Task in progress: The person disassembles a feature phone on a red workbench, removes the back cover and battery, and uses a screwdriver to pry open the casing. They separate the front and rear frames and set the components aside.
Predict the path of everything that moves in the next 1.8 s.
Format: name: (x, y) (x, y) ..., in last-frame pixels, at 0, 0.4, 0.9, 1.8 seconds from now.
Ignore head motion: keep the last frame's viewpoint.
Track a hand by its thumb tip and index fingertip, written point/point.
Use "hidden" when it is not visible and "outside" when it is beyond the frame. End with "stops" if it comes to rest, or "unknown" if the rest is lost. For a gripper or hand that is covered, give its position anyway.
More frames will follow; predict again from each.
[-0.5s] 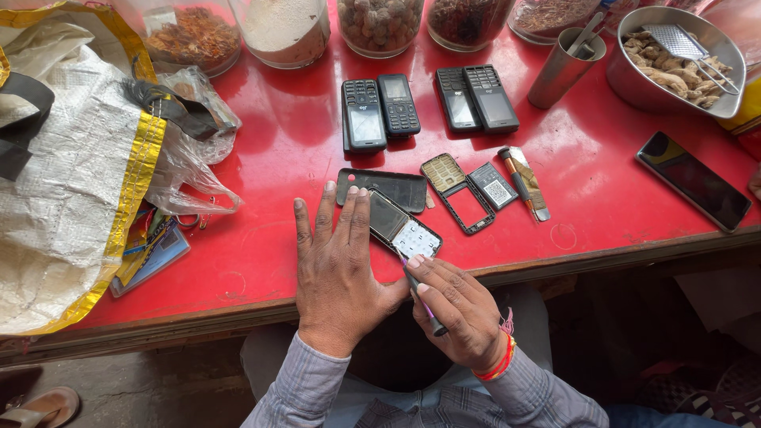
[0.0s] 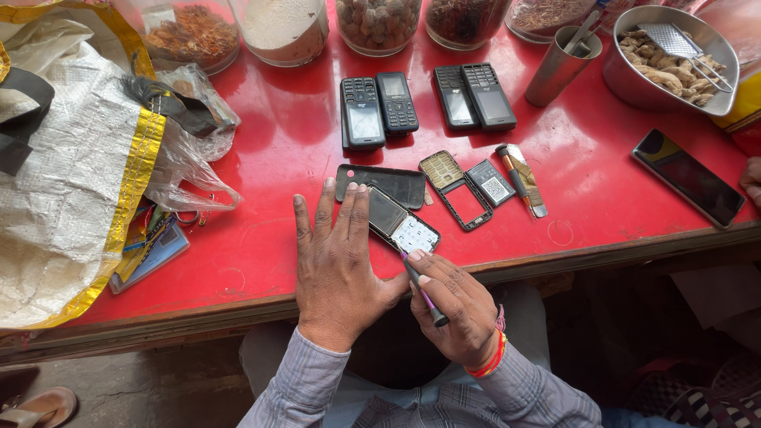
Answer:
purple and black screwdriver: (423, 292) (444, 284) (434, 287) (423, 289)
right hand: (412, 284)/(426, 274) (426, 275)/(447, 267) (417, 277)/(436, 267) (415, 278)/(425, 273)

